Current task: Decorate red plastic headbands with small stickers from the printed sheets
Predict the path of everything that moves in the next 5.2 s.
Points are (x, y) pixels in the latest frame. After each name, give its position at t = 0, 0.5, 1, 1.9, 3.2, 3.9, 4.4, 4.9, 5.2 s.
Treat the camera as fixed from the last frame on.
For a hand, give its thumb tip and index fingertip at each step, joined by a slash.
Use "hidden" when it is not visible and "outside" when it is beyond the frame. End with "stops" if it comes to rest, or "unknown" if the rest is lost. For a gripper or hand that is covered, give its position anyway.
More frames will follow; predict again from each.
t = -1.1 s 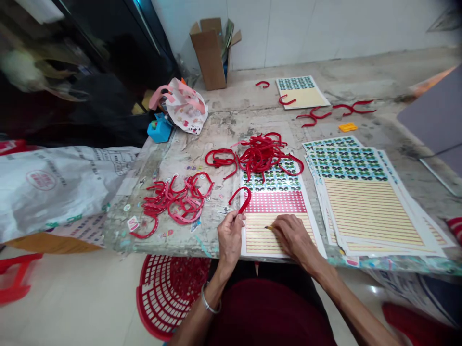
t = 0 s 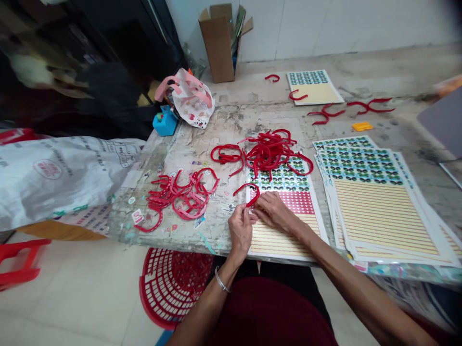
yellow craft knife: (258, 207) (257, 208) (257, 208) (256, 209) hidden (306, 202) (297, 211) (288, 219) (288, 219)
red plastic headband: (253, 187) (253, 188) (254, 187) (253, 188) (256, 189) (265, 174) (273, 178) (278, 189) (278, 192)
red dotted sticker strip: hidden hidden hidden hidden hidden (280, 198) (281, 201) (292, 190) (290, 191)
left hand: (249, 208)/(251, 208) (248, 209)/(251, 208) (249, 209)/(252, 208) (249, 209)/(251, 208) (252, 207)/(254, 208) (259, 195)/(261, 196) (265, 202)/(267, 201) (273, 210)/(276, 211) (275, 211)/(278, 212)
right hand: (257, 209)/(257, 210) (260, 207)/(261, 209) (258, 208)/(259, 209) (259, 208)/(259, 209) (354, 174)/(351, 176) (287, 208)/(297, 202) (292, 204)/(290, 205) (291, 196)/(291, 200) (287, 196)/(288, 201)

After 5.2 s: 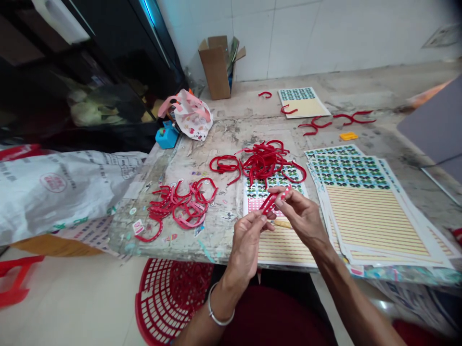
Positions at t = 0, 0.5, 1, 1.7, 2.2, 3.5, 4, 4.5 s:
red dotted sticker strip: (282, 196) (281, 197) (281, 197) (284, 196) (297, 196) (288, 195) (295, 194) (298, 200)
left hand: (269, 216)/(272, 216) (271, 216)/(274, 217) (271, 216)/(275, 218) (268, 214)/(274, 220) (268, 215)/(274, 225) (267, 221)/(274, 229) (274, 221)/(280, 228) (284, 222)/(284, 230)
right hand: (279, 201)/(280, 206) (278, 202)/(280, 207) (277, 202)/(281, 207) (276, 204)/(278, 209) (278, 209)/(275, 209) (284, 201)/(280, 198) (284, 207)/(284, 201) (284, 211)/(282, 206)

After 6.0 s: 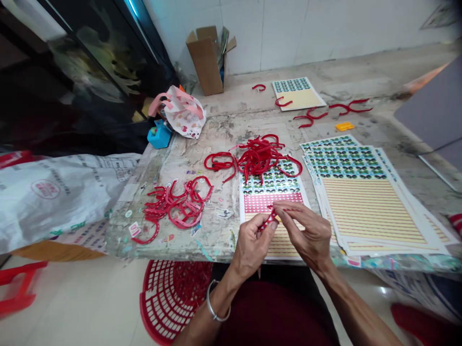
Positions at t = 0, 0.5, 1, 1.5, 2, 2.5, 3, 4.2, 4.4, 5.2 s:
red plastic headband: (272, 211) (273, 212) (276, 208) (274, 206) (276, 210) (274, 213) (266, 213) (198, 214) stops
red plastic headband: hidden hidden hidden hidden hidden hidden hidden (246, 190) (254, 195) (283, 238)
red plastic headband: hidden hidden hidden hidden hidden hidden hidden (238, 213) (245, 215) (248, 215)
red dotted sticker strip: (280, 209) (286, 205) (278, 203) (274, 205) (276, 210) (274, 213) (267, 214) hidden hidden hidden
left hand: (278, 223)/(282, 225) (276, 223)/(282, 224) (272, 228)/(281, 229) (274, 229)/(282, 222) (272, 233)/(279, 238) (269, 232)/(278, 235) (262, 230)/(270, 236) (228, 204)/(229, 200) (234, 207)/(234, 200) (255, 234)/(262, 237)
right hand: (281, 216)/(274, 214) (280, 213)/(273, 211) (275, 214)/(274, 191) (272, 224)/(275, 195) (273, 225)/(275, 196) (273, 221)/(273, 196) (274, 203)/(267, 198) (260, 170)/(258, 175) (267, 176)/(265, 181) (274, 207)/(274, 216)

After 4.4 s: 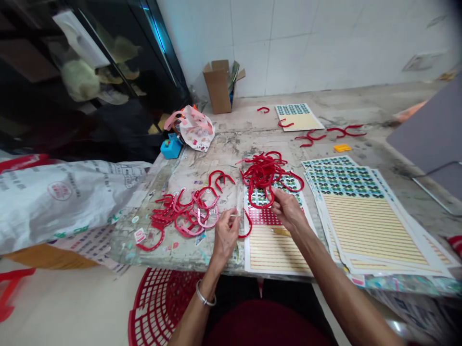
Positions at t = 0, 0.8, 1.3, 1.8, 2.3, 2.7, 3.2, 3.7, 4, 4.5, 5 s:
yellow craft knife: (282, 232) (282, 232) (282, 232) (282, 232) (273, 228) (255, 220) (256, 218) (260, 216) (263, 215) (271, 211) (282, 206)
red plastic headband: (260, 206) (288, 249) (242, 206) (248, 203) (252, 200) (250, 199) (250, 199) (250, 199) (251, 200) (255, 201) (266, 191)
red plastic headband: (250, 226) (255, 224) (249, 235) (273, 203) stops
left hand: (240, 217)/(240, 210) (261, 243)/(267, 247) (231, 234)/(232, 235) (242, 226)/(242, 226) (247, 219)/(248, 219) (246, 219)/(247, 220) (246, 219)/(248, 220) (246, 220)/(248, 220) (247, 221)/(248, 219) (249, 223)/(252, 221) (258, 210)/(261, 210)
right hand: (273, 189)/(270, 193) (278, 218)/(278, 228) (257, 225)/(259, 227) (286, 223)/(286, 222) (276, 227)/(273, 228) (259, 218)/(257, 219) (257, 218)/(257, 220) (256, 219)/(259, 219) (278, 195)/(281, 196) (364, 163)/(362, 169) (274, 212)/(277, 211)

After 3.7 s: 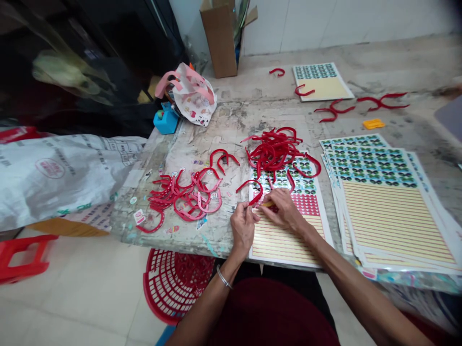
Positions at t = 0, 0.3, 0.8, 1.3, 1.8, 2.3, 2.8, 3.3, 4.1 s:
yellow craft knife: (267, 204) (272, 204) (285, 203) (304, 202) (315, 210) (307, 222) (297, 235) stops
red plastic headband: (257, 184) (258, 185) (262, 187) (282, 181) (272, 176) (287, 179) (283, 188) (284, 195) (284, 195)
red dotted sticker strip: hidden (281, 202) (282, 204) (282, 206) (287, 210) (280, 209) (300, 202) (296, 199) (293, 199)
left hand: (251, 207)/(253, 206) (252, 208)/(254, 206) (254, 211)/(258, 209) (270, 204)/(274, 203) (264, 200)/(265, 199) (278, 203)/(281, 202) (274, 209)/(275, 208) (282, 217)/(287, 220) (286, 218)/(287, 220)
right hand: (262, 207)/(266, 206) (292, 183)/(295, 183) (438, 146)/(430, 155) (291, 207)/(295, 206) (294, 214)/(303, 208) (293, 220)/(280, 216) (309, 205)/(308, 208) (294, 205)/(296, 211) (289, 209)/(292, 216)

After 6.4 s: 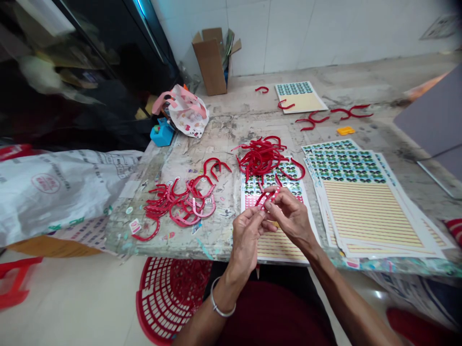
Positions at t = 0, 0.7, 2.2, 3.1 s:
red plastic headband: (266, 193) (268, 192) (275, 199) (272, 201)
red dotted sticker strip: (274, 196) (297, 204) (299, 188) (281, 194)
left hand: (268, 211)/(268, 213) (267, 206)/(269, 214) (273, 216)/(276, 222) (275, 221)/(279, 226)
right hand: (269, 205)/(273, 211) (274, 206)/(269, 207) (282, 201)/(278, 201) (279, 200)/(275, 198)

